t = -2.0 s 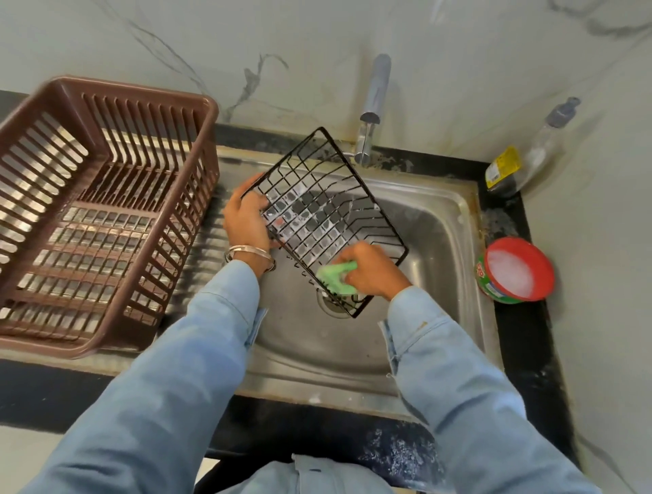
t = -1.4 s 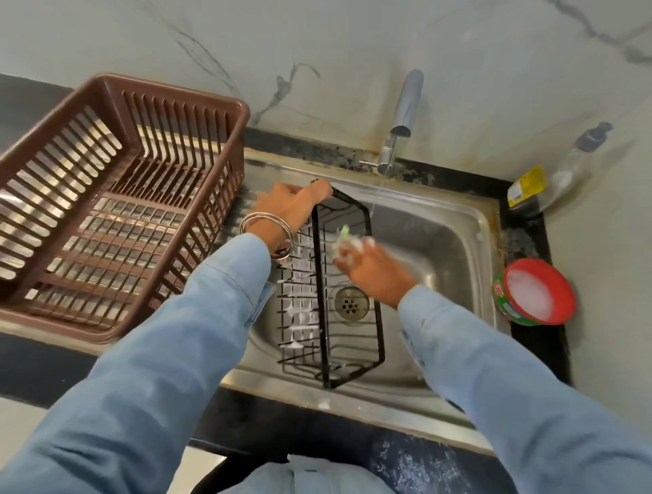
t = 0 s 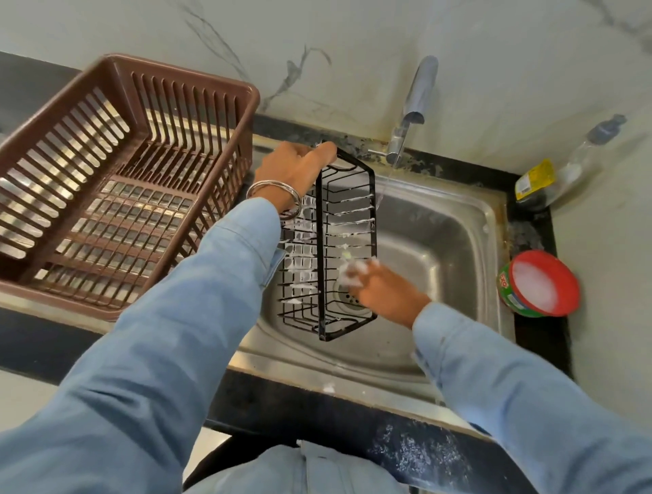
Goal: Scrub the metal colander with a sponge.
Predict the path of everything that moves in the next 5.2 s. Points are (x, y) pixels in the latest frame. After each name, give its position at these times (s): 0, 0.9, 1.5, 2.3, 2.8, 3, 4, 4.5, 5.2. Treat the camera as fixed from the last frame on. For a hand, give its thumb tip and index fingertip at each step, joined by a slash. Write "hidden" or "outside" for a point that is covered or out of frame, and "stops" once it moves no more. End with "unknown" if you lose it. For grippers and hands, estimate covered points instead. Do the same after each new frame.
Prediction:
black wire basket colander: (326, 244) (335, 261) (380, 246) (345, 262) (340, 252) (335, 252) (337, 246) (343, 247) (345, 249)
green sponge: (348, 267) (390, 234) (390, 263) (370, 218) (377, 208) (403, 198) (402, 239) (404, 243) (411, 267)
left hand: (334, 148)/(321, 168) (290, 179)/(298, 185) (305, 203)/(310, 211) (317, 187)/(324, 211) (325, 184)/(326, 211) (323, 192)/(319, 220) (278, 193)/(286, 214) (281, 205)/(287, 221) (273, 208)/(285, 226)
right hand: (371, 292)/(364, 287) (374, 229)/(372, 219) (373, 277)/(369, 254) (382, 235)/(349, 219) (388, 230)/(359, 207) (414, 214)/(390, 183) (407, 262)/(402, 227) (409, 263)/(403, 234) (415, 286)/(413, 256)

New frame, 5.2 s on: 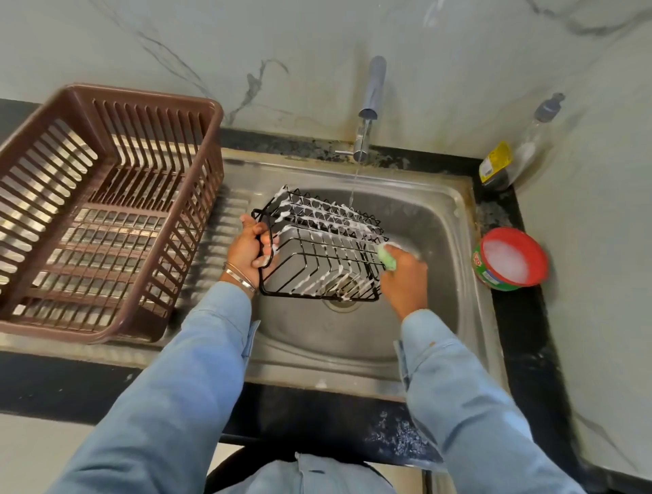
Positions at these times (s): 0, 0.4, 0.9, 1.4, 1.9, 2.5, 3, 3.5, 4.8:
black wire basket colander: (322, 247) (326, 241) (331, 245) (321, 237) (317, 235) (322, 261) (347, 243) (340, 245) (343, 262)
green sponge: (387, 257) (358, 254) (331, 232) (380, 251) (360, 252) (407, 267) (440, 222) (412, 219) (422, 193)
left hand: (247, 216)/(260, 232) (247, 215)/(261, 229) (253, 221)/(263, 232) (256, 223)/(263, 226) (250, 229)/(250, 227) (259, 210)/(259, 226) (289, 213)/(290, 229) (291, 233)/(285, 246) (280, 239)/(267, 254)
right hand: (393, 273)/(388, 246) (374, 284)/(355, 244) (338, 263)/(319, 220) (406, 286)/(377, 248) (372, 273)/(361, 235) (388, 245)/(393, 242) (402, 241)/(414, 230) (419, 243)/(416, 205) (420, 206)/(421, 190)

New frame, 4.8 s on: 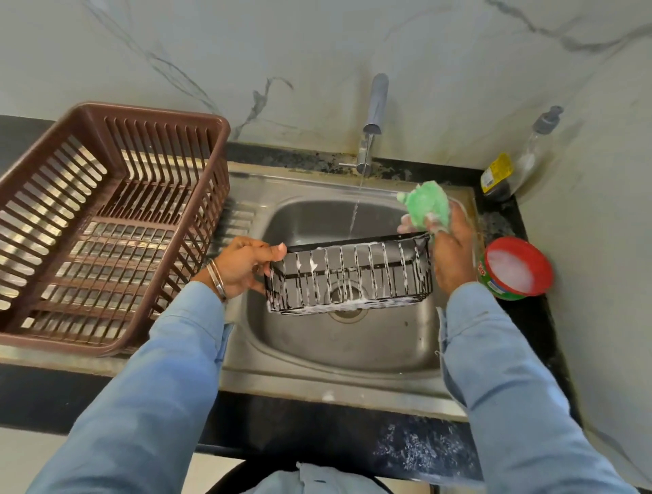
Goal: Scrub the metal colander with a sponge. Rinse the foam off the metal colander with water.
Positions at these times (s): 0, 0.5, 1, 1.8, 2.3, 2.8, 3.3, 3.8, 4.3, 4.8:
black wire basket colander: (348, 273) (356, 264) (366, 267) (338, 286) (343, 286) (351, 286) (351, 283) (341, 262) (343, 242) (325, 244)
green sponge: (426, 205) (412, 163) (395, 150) (402, 243) (455, 249) (500, 259) (505, 255) (518, 265) stops
left hand: (286, 251)/(274, 266) (291, 236)/(291, 252) (358, 208)/(343, 240) (309, 214)/(301, 227) (307, 217)/(293, 232) (315, 218)/(304, 233) (314, 217)/(302, 234) (276, 206)/(274, 218) (301, 171)/(285, 184) (306, 212)/(277, 202)
right hand: (424, 217)/(425, 201) (421, 174)/(418, 160) (404, 169)/(399, 149) (424, 278)/(401, 237) (469, 253)/(470, 222) (514, 265)/(513, 257) (510, 254)/(507, 252) (373, 246)/(375, 224) (354, 211)/(356, 203) (338, 205)/(333, 209)

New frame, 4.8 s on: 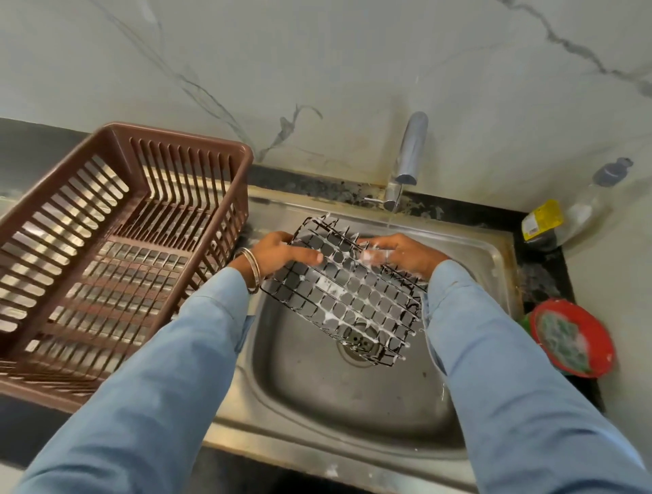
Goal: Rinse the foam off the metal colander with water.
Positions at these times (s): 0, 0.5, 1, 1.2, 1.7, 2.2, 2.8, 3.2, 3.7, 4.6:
black wire basket colander: (343, 290) (353, 305) (371, 305) (361, 304) (346, 291) (348, 284) (345, 278) (342, 276) (339, 274) (336, 274)
left hand: (325, 258)/(296, 237) (351, 256)/(322, 253) (380, 263)/(348, 256) (372, 262)/(341, 255) (355, 254)/(325, 236) (344, 251)/(320, 233) (341, 250)/(308, 222) (333, 246)/(302, 217) (329, 244)/(297, 214) (318, 244)/(286, 218)
right hand: (361, 251)/(355, 251) (364, 191)/(369, 209) (405, 215)/(388, 216) (396, 218)/(378, 215) (396, 213)/(379, 213) (396, 216)/(379, 216) (400, 220)/(385, 218) (395, 223)/(380, 225) (395, 226)/(381, 228) (389, 234)/(377, 236)

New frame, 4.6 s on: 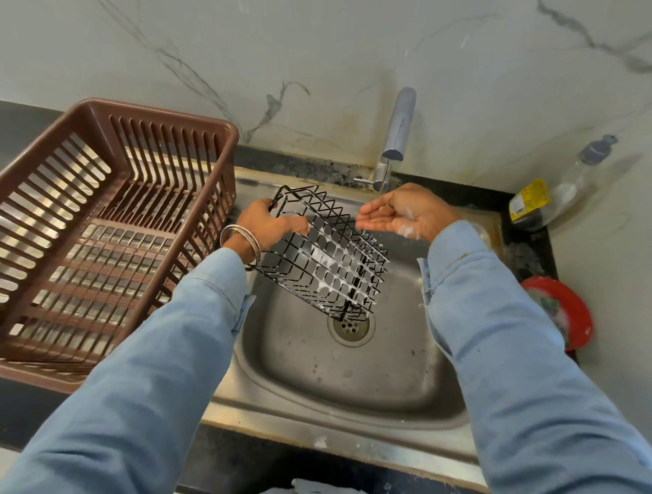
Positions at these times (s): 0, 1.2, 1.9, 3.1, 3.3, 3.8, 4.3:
black wire basket colander: (324, 255) (317, 247) (321, 246) (321, 244) (329, 249) (339, 251) (340, 253)
left hand: (305, 223)/(273, 199) (295, 218)/(256, 201) (298, 219)/(258, 205) (294, 217)/(255, 211) (310, 218)/(274, 216) (323, 221)/(285, 212) (325, 224)/(285, 212)
right hand: (377, 214)/(365, 215) (373, 218)/(368, 217) (375, 220)/(368, 221) (369, 214)/(361, 216) (370, 212)/(361, 214) (376, 207)/(365, 211) (371, 200)/(358, 201)

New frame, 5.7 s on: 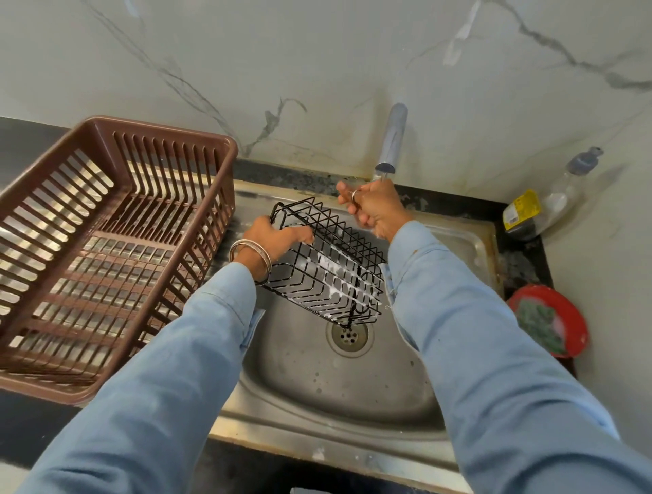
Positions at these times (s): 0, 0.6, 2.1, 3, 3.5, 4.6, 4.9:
black wire basket colander: (324, 263) (340, 258) (340, 255) (334, 256) (329, 255) (365, 276) (360, 267)
left hand: (310, 234)/(269, 217) (325, 231)/(287, 214) (323, 228)/(285, 214) (313, 230)/(279, 227) (303, 229)/(272, 230) (288, 246)/(291, 255) (312, 265)/(303, 281)
right hand: (339, 187)/(342, 204) (370, 208)/(364, 208) (368, 218)/(359, 220) (370, 224)/(362, 227) (361, 212)/(352, 216) (382, 277)/(398, 265) (374, 309)/(390, 299)

